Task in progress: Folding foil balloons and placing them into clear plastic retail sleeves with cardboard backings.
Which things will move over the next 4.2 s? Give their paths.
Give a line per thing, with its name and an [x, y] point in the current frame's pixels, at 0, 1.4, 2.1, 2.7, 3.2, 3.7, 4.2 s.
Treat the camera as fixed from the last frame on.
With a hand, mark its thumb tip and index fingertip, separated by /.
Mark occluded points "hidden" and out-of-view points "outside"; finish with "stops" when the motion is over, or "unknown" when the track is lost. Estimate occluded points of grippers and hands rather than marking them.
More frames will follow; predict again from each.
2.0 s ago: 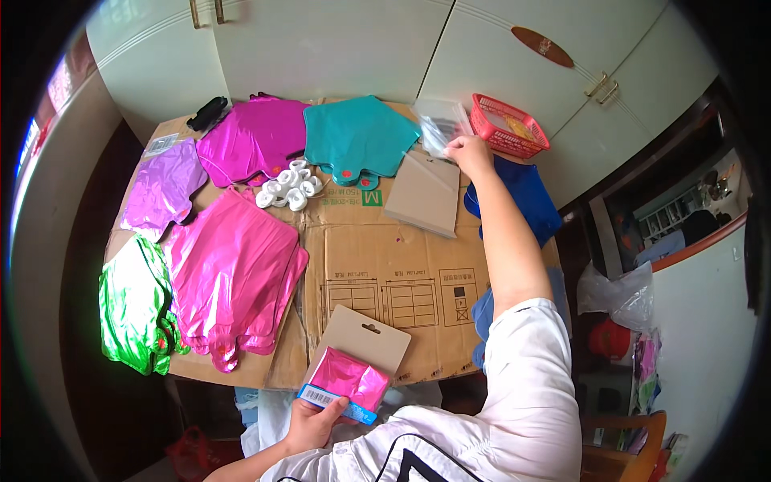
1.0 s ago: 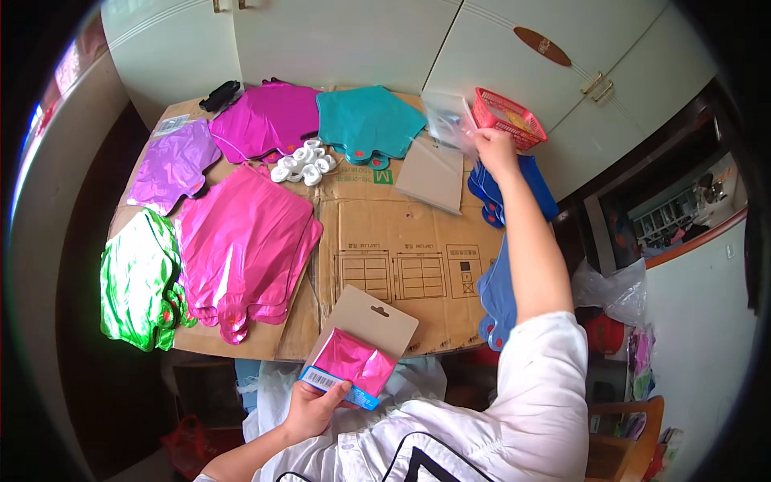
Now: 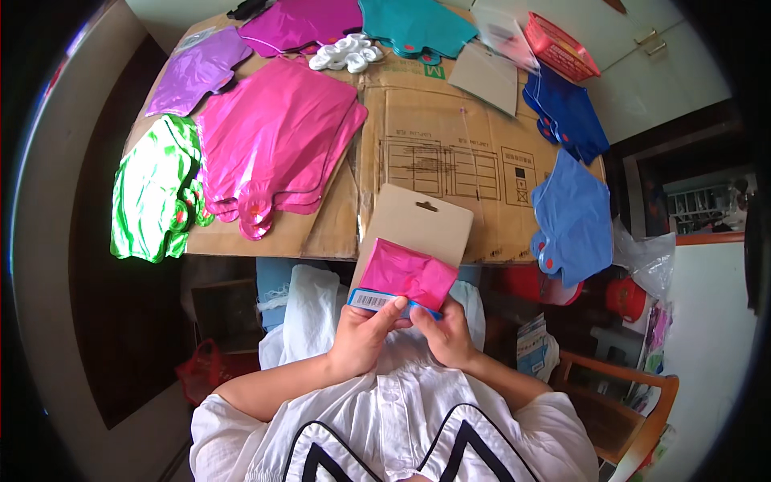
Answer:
cardboard backing with folded pink balloons: [410, 255] [442, 289] [443, 271] [424, 274] [407, 266] [400, 262] [398, 263]
clear plastic sleeve: hidden [434, 201] [436, 181] [420, 187] [406, 183] [401, 189] [400, 192]
left hand: [399, 300]/[406, 291] [398, 214]/[408, 200] [400, 243]/[411, 225] [386, 252]/[398, 236] [390, 263]/[390, 256] [419, 263]/[426, 248] [408, 278]/[415, 264]
right hand: [415, 310]/[406, 294] [481, 299]/[469, 305] [465, 291]/[456, 294] [444, 291]/[438, 276] [426, 285]/[424, 279] [417, 284]/[416, 276] [416, 284]/[413, 281]

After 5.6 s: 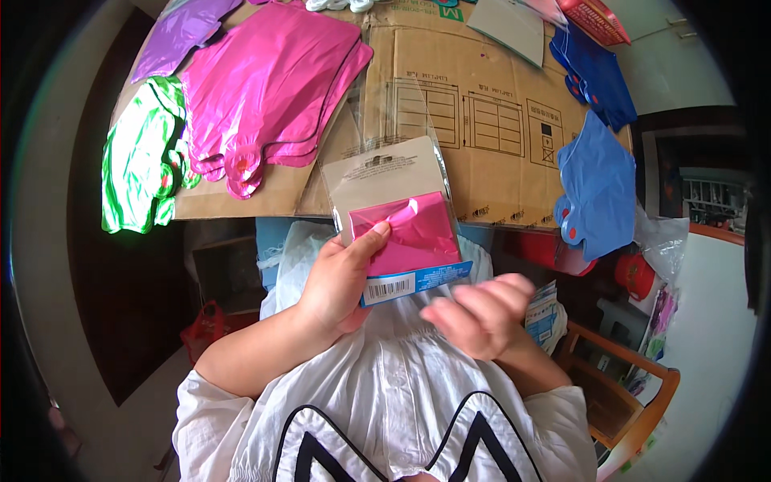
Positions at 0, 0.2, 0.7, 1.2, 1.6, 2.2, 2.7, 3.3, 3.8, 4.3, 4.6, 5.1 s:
cardboard backing with folded pink balloons: [398, 222] [405, 226] [393, 203] [391, 198] [396, 182] [398, 179] [396, 171] [422, 194] [422, 191] [423, 186] [423, 186] [420, 180]
clear plastic sleeve: [385, 163] [400, 172] [387, 164] [385, 156] [391, 153] [394, 162] [394, 157] [423, 181] [422, 178] stops
left hand: [384, 222]/[398, 224] [387, 223]/[404, 229] [338, 217]/[396, 209] [398, 236]/[407, 221] [407, 242]/[420, 224] [369, 240]/[384, 228] [374, 221]/[380, 220] [387, 248]/[382, 240] [386, 243]/[377, 217] [405, 244]/[444, 203] [407, 252]/[422, 219] [432, 257]/[438, 239]
right hand: [429, 312]/[444, 301] [433, 284]/[425, 263] [445, 256]/[432, 234] [430, 257]/[414, 230] [434, 243]/[416, 213] [429, 241]/[414, 216] [423, 240]/[407, 209] [455, 248]/[446, 241] [456, 242]/[450, 238] [458, 239]/[451, 229] stops

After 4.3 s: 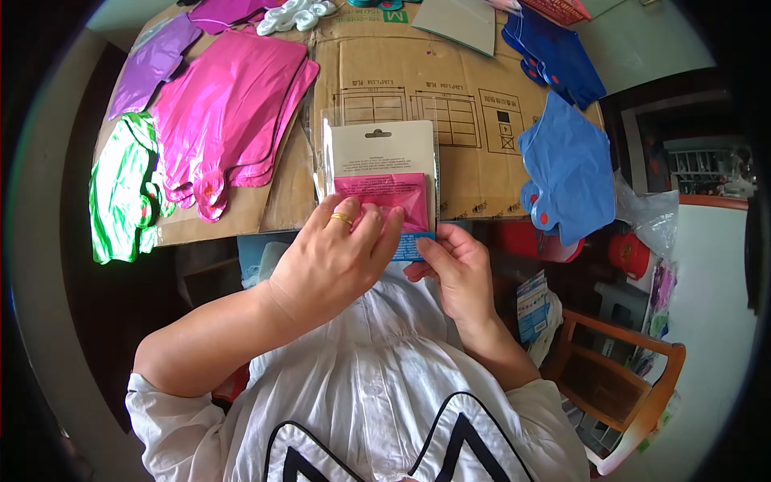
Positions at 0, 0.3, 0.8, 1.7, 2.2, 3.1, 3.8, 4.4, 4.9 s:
cardboard backing with folded pink balloons: [382, 192] [382, 191] [379, 186] [400, 189] [395, 193] [392, 193] [392, 192] [380, 150] [368, 135]
clear plastic sleeve: [381, 181] [381, 181] [379, 179] [400, 189] [395, 193] [392, 193] [392, 192] [380, 150] [368, 135]
left hand: [366, 249]/[397, 205] [370, 257]/[380, 224] [395, 260]/[398, 241] [373, 256]/[380, 246] [376, 260]/[382, 257] [351, 131]/[353, 137] [333, 131]/[357, 132] [397, 224]/[400, 189] [381, 199]/[388, 186]
right hand: [422, 239]/[415, 230] [419, 238]/[413, 230] [419, 237]/[413, 229] [442, 251]/[428, 245] [432, 254]/[419, 245] [444, 245]/[434, 233] [449, 240]/[444, 239] [431, 202]/[420, 203] [493, 18]/[494, 20]

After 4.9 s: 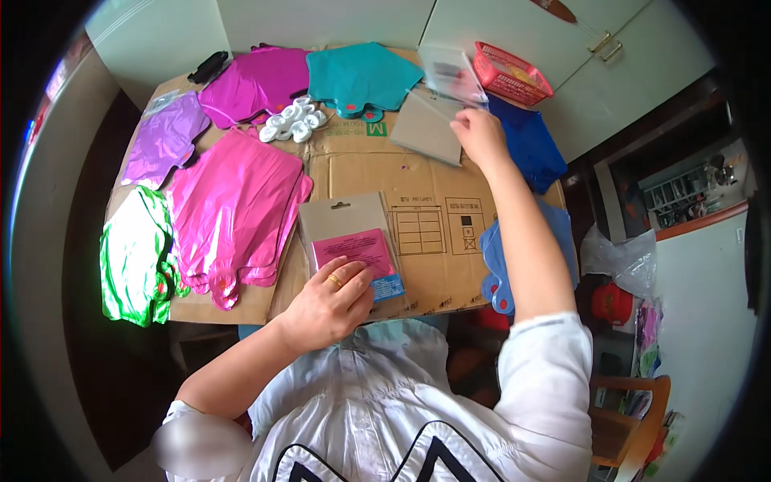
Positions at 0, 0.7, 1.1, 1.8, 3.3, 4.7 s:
cardboard backing with folded pink balloons: [351, 248] [353, 250] [354, 250] [353, 265] [365, 262] [356, 272]
clear plastic sleeve: [351, 248] [353, 252] [354, 252] [353, 267] [365, 265] [356, 272]
thin clear straw: [438, 108] [414, 318] [412, 314] [395, 268] [399, 251] [392, 263]
left hand: [362, 301]/[367, 292] [368, 300]/[372, 289] [376, 296]/[376, 287] [384, 315]/[385, 304] [375, 319]/[399, 308] [337, 360]/[343, 325]
right hand: [457, 119]/[459, 121] [454, 335]/[455, 330] [451, 339]/[451, 336] [428, 317]/[419, 296] [432, 314]/[435, 312] [421, 334]/[421, 320]

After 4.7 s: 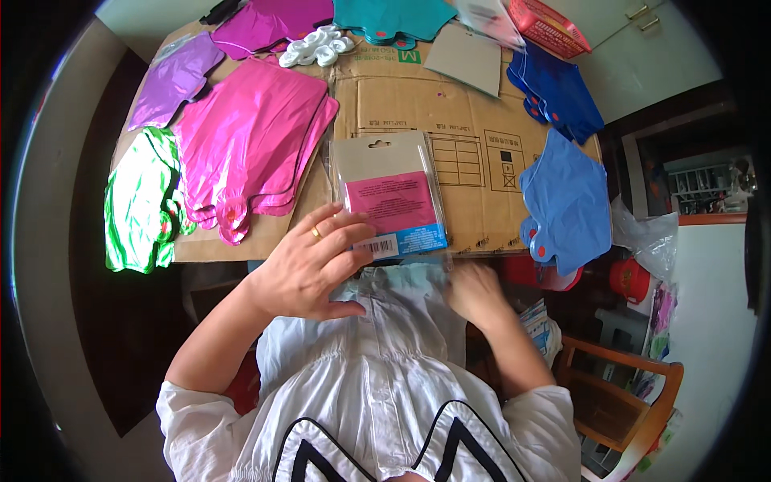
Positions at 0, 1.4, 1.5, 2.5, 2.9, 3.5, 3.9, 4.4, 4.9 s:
cardboard backing with folded pink balloons: [389, 198] [398, 198] [404, 208] hidden hidden hidden hidden hidden hidden
clear plastic sleeve: [389, 198] [398, 198] [404, 208] hidden hidden hidden hidden hidden hidden
thin clear straw: [430, 189] [439, 197] [444, 209] hidden hidden hidden hidden hidden hidden
pink foil balloon: [252, 139] [252, 139] [252, 139] [252, 139] [252, 139] [244, 134] [429, 14] [391, 171] [402, 156]
left hand: [361, 299]/[371, 257] [388, 272]/[422, 231] [389, 283]/[424, 245] [244, 249]/[240, 248] [193, 187]/[189, 186] [209, 176]/[206, 173] [206, 181]/[202, 178] [359, 191]/[365, 189] [334, 224]/[335, 249]
right hand: [450, 279]/[451, 264] [443, 257]/[463, 257] [439, 266]/[445, 266] [653, 267]/[655, 261] [220, 149]/[243, 135] [242, 108]/[250, 113] outside [414, 173]/[417, 182] [435, 180]/[440, 137]

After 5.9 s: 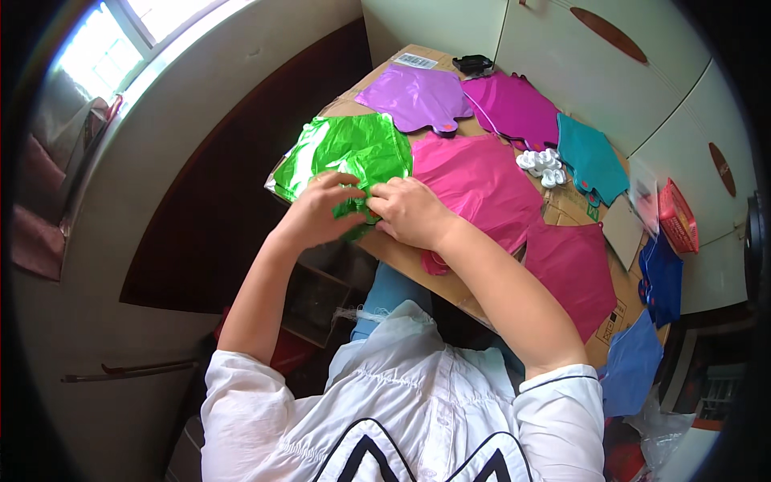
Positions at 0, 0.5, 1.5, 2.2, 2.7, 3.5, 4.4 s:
green foil balloon: [343, 159] [343, 159] [340, 154] [448, 40] [478, 3] [417, 84] [424, 72]
left hand: [357, 211]/[361, 194] [359, 220]/[370, 206] [337, 193]/[339, 179] [348, 204]/[340, 190] [348, 192]/[339, 156] [426, 136]/[435, 128] [440, 135]/[443, 124]
right hand: [380, 223]/[375, 206] [382, 218]/[377, 207] [366, 188]/[377, 185] outside outside [459, 109]/[456, 109] [441, 100]/[448, 100]

